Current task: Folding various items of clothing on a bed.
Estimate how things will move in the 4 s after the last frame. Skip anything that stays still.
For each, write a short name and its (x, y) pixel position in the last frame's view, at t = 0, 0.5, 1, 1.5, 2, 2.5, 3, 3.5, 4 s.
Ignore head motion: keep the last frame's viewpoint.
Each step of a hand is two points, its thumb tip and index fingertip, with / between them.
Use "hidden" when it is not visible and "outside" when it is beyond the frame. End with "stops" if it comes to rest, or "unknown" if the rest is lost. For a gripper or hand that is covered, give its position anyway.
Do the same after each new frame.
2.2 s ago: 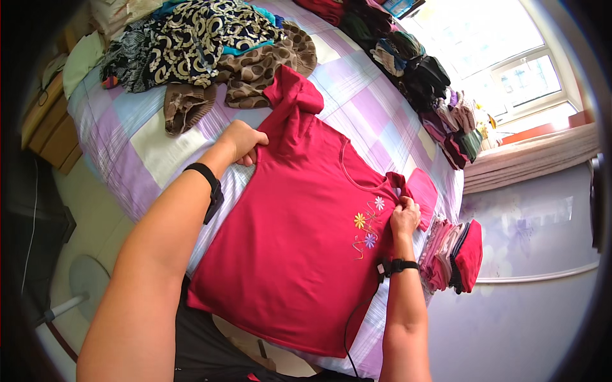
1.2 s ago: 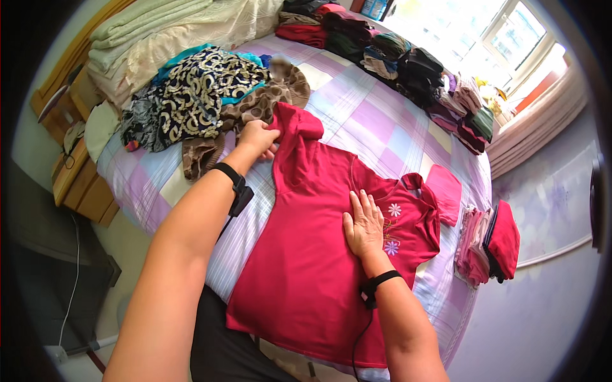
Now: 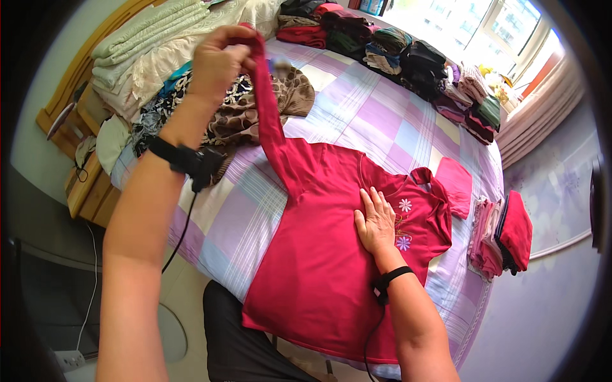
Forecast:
red long-sleeved shirt with flower embroidery: (336, 243) (340, 244) (346, 256) (362, 272) (370, 265) (378, 262) (377, 257) stops
left hand: (248, 45)/(254, 34) (330, 268)/(338, 251) (264, 303)/(249, 293) (282, 321)/(275, 314) (341, 342)/(339, 339) (337, 354)/(342, 339) (325, 191)/(333, 179) (343, 148)/(337, 145) (363, 160)/(346, 154)
right hand: (357, 213)/(366, 190) (387, 220)/(383, 217) (388, 180)/(386, 180) (343, 12)/(346, 16) (476, 73)/(477, 78) (466, 166)/(466, 169) (467, 178)/(462, 176) (485, 188)/(479, 187) (499, 198)/(495, 196)

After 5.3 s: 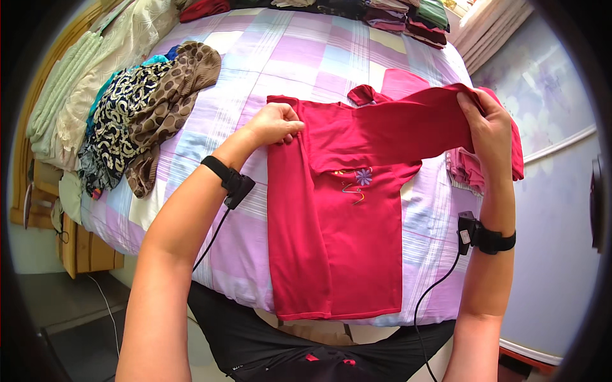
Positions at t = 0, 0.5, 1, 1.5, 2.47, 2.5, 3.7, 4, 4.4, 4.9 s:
left hand: (308, 123)/(298, 124) (304, 151)/(296, 127) (303, 187)/(299, 143) (327, 308)/(343, 279) (259, 90)/(265, 94) (256, 90)/(263, 95) (281, 102)/(280, 103) (273, 104)/(268, 104) (324, 129)/(322, 124) (357, 89)/(359, 87)
right hand: (461, 95)/(457, 91) (468, 90)/(468, 88) (460, 77)/(463, 78) (448, 86)/(452, 88) (419, 79)/(416, 78) (412, 82)/(411, 80) (312, 307)/(299, 297) (311, 323)/(298, 308) (375, 234)/(373, 228) (379, 266)/(390, 264)

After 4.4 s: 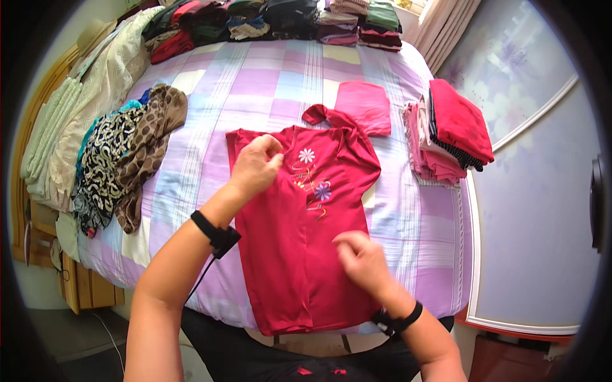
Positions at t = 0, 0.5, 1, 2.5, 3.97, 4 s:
red long-sleeved shirt with flower embroidery: (304, 229) (307, 227) (308, 224) (275, 225) (277, 235) (278, 234)
left hand: (279, 154)/(277, 150) (311, 109)/(314, 107) (338, 51)/(345, 58) (156, 150)/(162, 144) (160, 180)/(165, 176) (160, 182)/(164, 177)
right hand: (342, 245)/(339, 240) (354, 276)/(366, 272) (350, 296)/(360, 291) (298, 322)/(289, 301) (339, 330)/(332, 320) (340, 330)/(333, 319)

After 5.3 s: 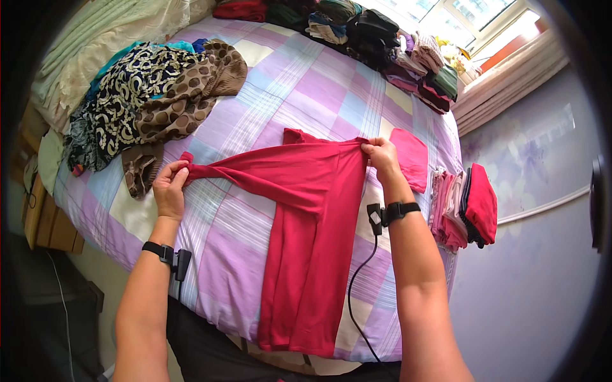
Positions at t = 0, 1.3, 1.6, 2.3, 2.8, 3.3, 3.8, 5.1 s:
red long-sleeved shirt with flower embroidery: (316, 239) (308, 238) (305, 234) (302, 236) (304, 232) (301, 235) (305, 236) (312, 239)
left hand: (185, 169)/(187, 161) (182, 161)/(183, 158) (177, 167)/(177, 148) (155, 168)/(156, 152) (170, 178)/(166, 165) (151, 190)/(153, 183) (168, 155)/(167, 158) (176, 168)/(175, 174)
right hand: (362, 144)/(364, 143) (317, 238)/(328, 208) (320, 235)/(330, 206) (316, 233)/(327, 205) unknown

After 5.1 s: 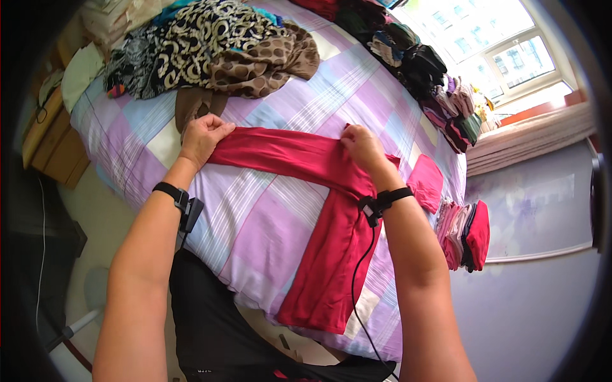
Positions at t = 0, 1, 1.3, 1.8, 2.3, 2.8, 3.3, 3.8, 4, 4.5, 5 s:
red long-sleeved shirt with flower embroidery: (342, 227) (351, 233) (353, 234) (343, 230) (345, 229) (351, 237) stops
left hand: (233, 126)/(228, 131) (274, 128)/(268, 122) (340, 309)/(347, 306) (323, 313)/(327, 310) (315, 319)/(325, 314) (333, 323)/(343, 320) (347, 235)/(350, 225) (339, 198)/(346, 174) (332, 197)/(340, 172) (305, 265)/(316, 241) (329, 142)/(325, 145)
right hand: (343, 139)/(342, 136) (372, 189)/(374, 178) (385, 182)/(374, 181) (381, 170)/(378, 172) (377, 157)/(375, 158) (382, 182)/(383, 174) (382, 213)/(382, 204) (354, 233)/(366, 213) (330, 277)/(343, 251) (312, 311)/(323, 286) (385, 216)/(379, 210)

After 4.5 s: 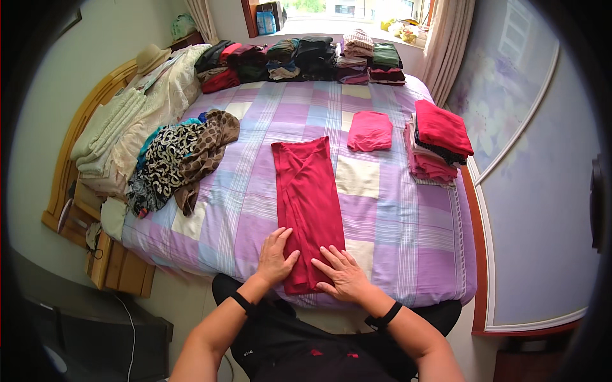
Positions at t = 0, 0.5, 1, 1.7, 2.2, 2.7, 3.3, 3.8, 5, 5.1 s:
red long-sleeved shirt with flower embroidery: (309, 212) (309, 212) (306, 207) (310, 232) (311, 236) (311, 236) (311, 237) (313, 254) (315, 268) (316, 271)
left hand: (296, 250)/(289, 229) (274, 164)/(277, 167) (281, 145)/(285, 146) (281, 238)/(294, 228) (308, 228)/(307, 199) (283, 256)/(293, 240) (289, 273)/(303, 261) (279, 294)/(295, 278) (278, 305)/(299, 294) (278, 307)/(299, 298)
right hand: (320, 283)/(316, 259) (345, 181)/(343, 180) (320, 143)/(320, 143) (344, 229)/(333, 224) (318, 225)/(317, 202) (352, 255)/(339, 241) (339, 266)/(333, 259) (348, 287)/(342, 282) (358, 303)/(347, 298) (356, 306)/(346, 302)

